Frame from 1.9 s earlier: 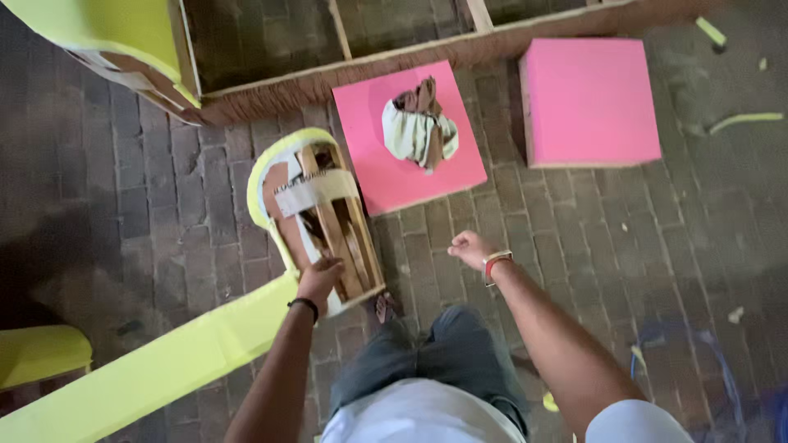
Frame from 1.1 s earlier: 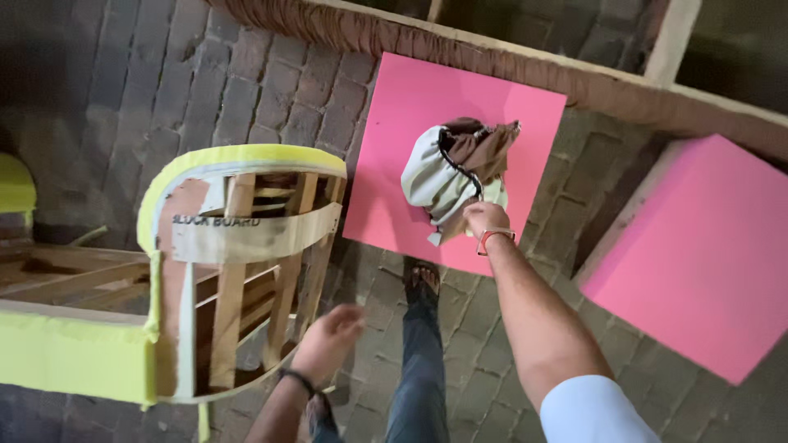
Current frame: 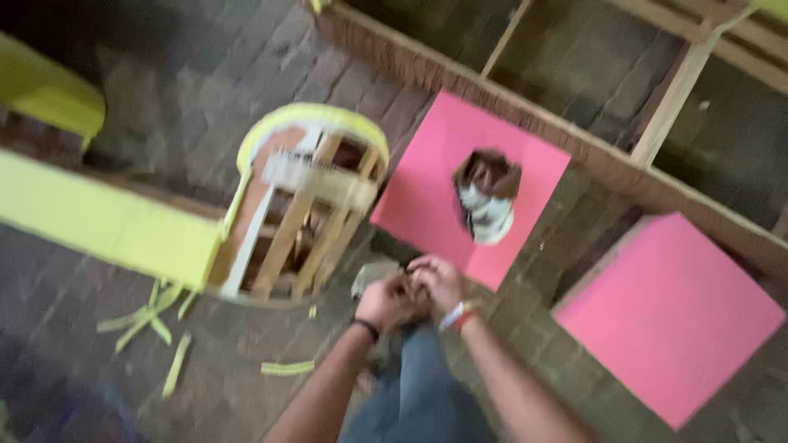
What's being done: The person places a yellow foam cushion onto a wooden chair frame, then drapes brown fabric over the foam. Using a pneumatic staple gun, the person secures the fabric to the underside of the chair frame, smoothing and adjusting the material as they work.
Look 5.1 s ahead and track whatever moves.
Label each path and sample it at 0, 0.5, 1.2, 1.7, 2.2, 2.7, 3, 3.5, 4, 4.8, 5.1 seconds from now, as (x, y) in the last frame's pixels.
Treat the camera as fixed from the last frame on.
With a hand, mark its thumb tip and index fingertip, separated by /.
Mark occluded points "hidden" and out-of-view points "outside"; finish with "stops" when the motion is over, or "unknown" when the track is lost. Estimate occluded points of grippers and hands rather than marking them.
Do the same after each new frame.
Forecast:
brown gathered fabric strip with white backing: (392, 285) (357, 309) (354, 298) (297, 329) outside outside outside outside outside outside outside
left hand: (412, 302)/(404, 294) (329, 416)/(327, 410) (349, 375)/(351, 369) (317, 386)/(317, 357) outside outside outside outside outside outside outside
right hand: (418, 269)/(410, 264) (390, 347)/(392, 340) (378, 318)/(381, 302) (335, 419)/(317, 378) outside/(213, 438) (72, 386)/(63, 374) outside outside outside outside outside

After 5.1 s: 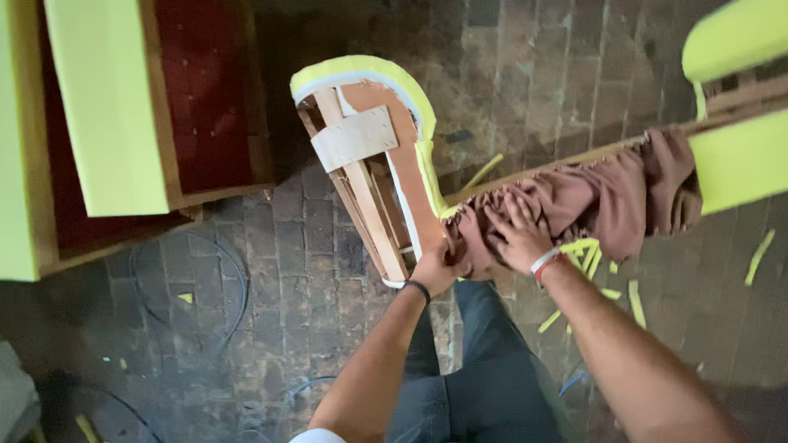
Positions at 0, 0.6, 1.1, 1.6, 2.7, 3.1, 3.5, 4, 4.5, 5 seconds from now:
brown gathered fabric strip with white backing: (573, 207) (555, 213) (549, 205) (524, 235) stops
left hand: (464, 258)/(454, 255) (437, 250)/(403, 229) (456, 268)/(444, 241) outside/(543, 428) outside outside outside outside outside (365, 384)/(373, 371)
right hand: (492, 239)/(484, 205) (504, 266)/(513, 240) (567, 309)/(571, 297) outside outside outside outside outside outside outside

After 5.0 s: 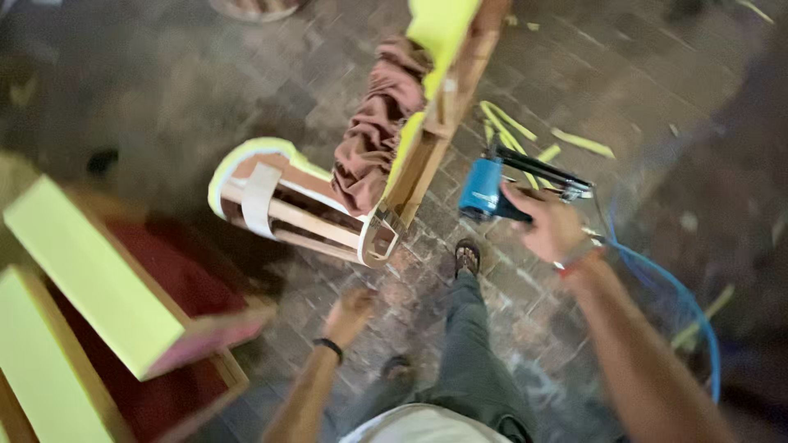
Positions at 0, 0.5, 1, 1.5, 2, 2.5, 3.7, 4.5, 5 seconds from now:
brown gathered fabric strip with white backing: (379, 123) (379, 123) (374, 125) (364, 127) (361, 139) (366, 144) (360, 120) (361, 116) (357, 104)
blue pneumatic staple gun: (517, 191) (371, 88) (395, 85) (357, 97) (340, 94) (340, 94) (340, 94) (362, 87) (316, 156)
left hand: (374, 304)/(377, 295) (374, 227)/(370, 227) (369, 219)/(364, 229) (357, 215)/(358, 219) (365, 205)/(363, 208) (367, 208)/(374, 210) (354, 168)/(328, 182) (364, 173)/(334, 178) (363, 179)/(336, 184)
right hand: (514, 224)/(504, 182) (384, 120)/(366, 89) (413, 115)/(402, 86) (378, 115)/(365, 102) (328, 183)/(325, 175) (317, 179)/(312, 175) (323, 187)/(319, 181) (373, 101)/(365, 72) (331, 168)/(333, 167)

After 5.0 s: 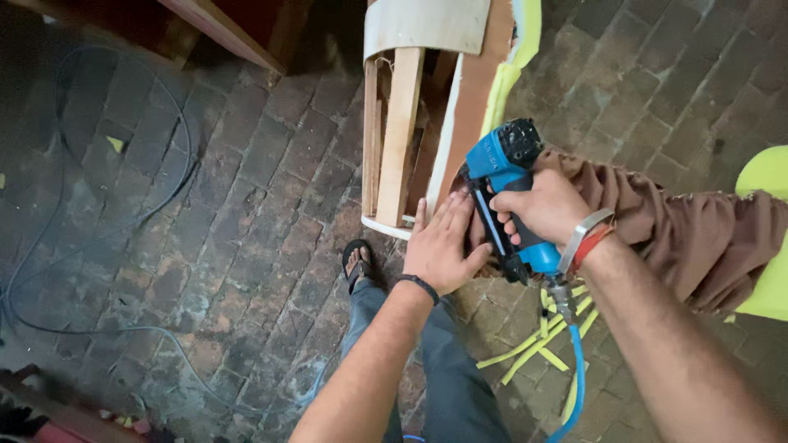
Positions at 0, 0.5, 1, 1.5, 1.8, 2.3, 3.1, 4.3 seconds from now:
brown gathered fabric strip with white backing: (622, 221) (613, 227) (602, 224) (593, 235) (604, 243) (622, 236) outside outside
blue pneumatic staple gun: (511, 197) (495, 198) (488, 263) (466, 289) (539, 334) (660, 400) outside outside
left hand: (484, 248)/(467, 198) (440, 257)/(432, 267) (442, 256)/(437, 265) (441, 265)/(437, 270) (430, 261)/(421, 267) (710, 254)/(708, 215) outside outside
right hand: (492, 201)/(496, 204) (477, 204)/(481, 216) (476, 271)/(477, 278) (450, 302)/(461, 301) (512, 328)/(509, 337) (608, 380)/(602, 385) outside outside

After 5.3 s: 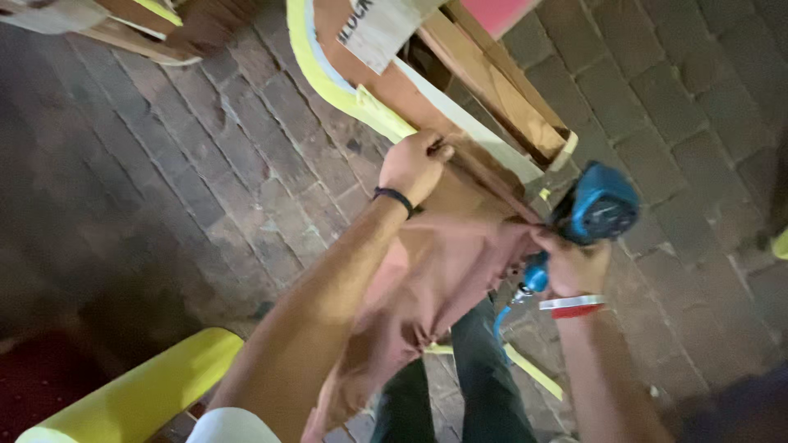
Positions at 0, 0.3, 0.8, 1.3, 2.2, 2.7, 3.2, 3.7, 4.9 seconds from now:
brown gathered fabric strip with white backing: (412, 283) (418, 273) (299, 332) (308, 339) (247, 405) outside outside outside (233, 402)
blue pneumatic staple gun: (585, 219) (555, 237) (496, 263) (467, 57) (376, 65) stops
left hand: (450, 144)/(439, 144) (442, 155)/(435, 151) (439, 149)/(432, 149) (433, 149)/(427, 147) (427, 217)/(412, 194) outside outside/(255, 435) (270, 442)/(262, 434) (295, 384)/(300, 377)
right hand: (536, 230)/(549, 219) (507, 252)/(517, 243) (453, 270)/(472, 266) (466, 110)/(480, 93) (326, 278)/(320, 255) (217, 409)/(214, 378) (242, 399)/(251, 400) outside (250, 275)/(268, 266)

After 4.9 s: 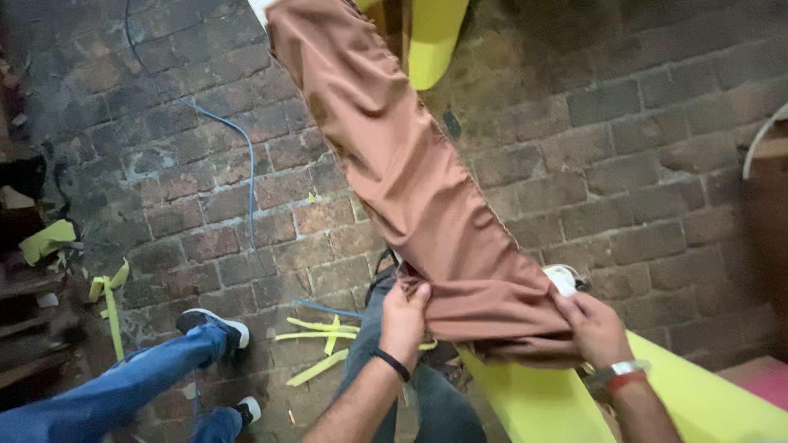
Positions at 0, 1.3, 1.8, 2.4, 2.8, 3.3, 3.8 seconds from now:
brown gathered fabric strip with white backing: (412, 185) (449, 297) (466, 334) (453, 314) (490, 367) (509, 398) (508, 402)
left hand: (427, 288)/(427, 284) outside outside outside outside outside outside
right hand: (560, 299)/(557, 311) outside outside outside outside outside outside

